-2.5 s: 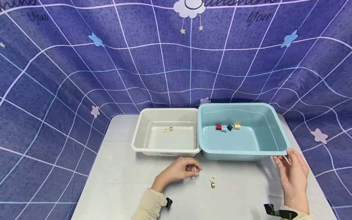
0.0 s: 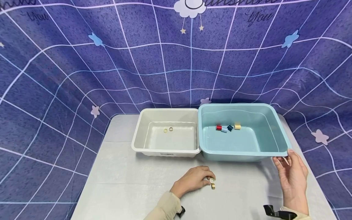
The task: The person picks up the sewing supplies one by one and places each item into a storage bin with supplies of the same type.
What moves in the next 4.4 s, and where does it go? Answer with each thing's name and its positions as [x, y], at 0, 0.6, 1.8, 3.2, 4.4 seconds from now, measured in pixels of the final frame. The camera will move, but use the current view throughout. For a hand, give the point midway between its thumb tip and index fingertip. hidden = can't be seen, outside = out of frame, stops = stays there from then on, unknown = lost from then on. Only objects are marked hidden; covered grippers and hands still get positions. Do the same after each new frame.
thin gold thimble ring: [212, 180] [210, 179] [200, 166] [186, 123] [184, 120]
left hand: [210, 182] [208, 181] [198, 168] [183, 124] [181, 121]

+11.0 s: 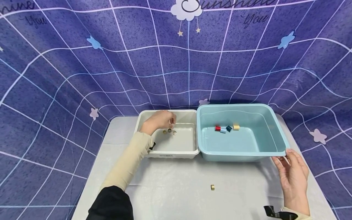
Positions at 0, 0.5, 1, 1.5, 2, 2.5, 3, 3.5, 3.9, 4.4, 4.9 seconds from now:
left hand: [169, 126] [170, 123] [174, 126] [178, 133] [188, 148] [195, 166] [202, 176] [207, 182] [209, 187] [210, 190] [210, 190]

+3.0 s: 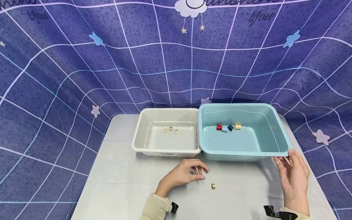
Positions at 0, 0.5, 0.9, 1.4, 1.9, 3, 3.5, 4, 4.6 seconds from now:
wide gold thimble ring: [213, 186] [213, 186] [213, 186] [213, 186] [213, 187] [212, 187] [211, 188] [209, 183] [202, 170]
left hand: [203, 175] [208, 181] [210, 186] [211, 189] [211, 189] [210, 189] [209, 190] [207, 185] [200, 172]

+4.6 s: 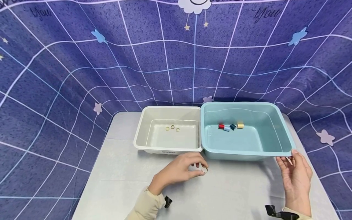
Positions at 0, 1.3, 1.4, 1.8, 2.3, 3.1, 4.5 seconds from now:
wide gold thimble ring: [204, 169] [189, 128] [189, 126] [188, 118] [187, 117] [189, 127] hidden
left hand: [202, 171] [187, 130] [186, 128] [185, 119] [184, 118] [185, 128] [181, 126]

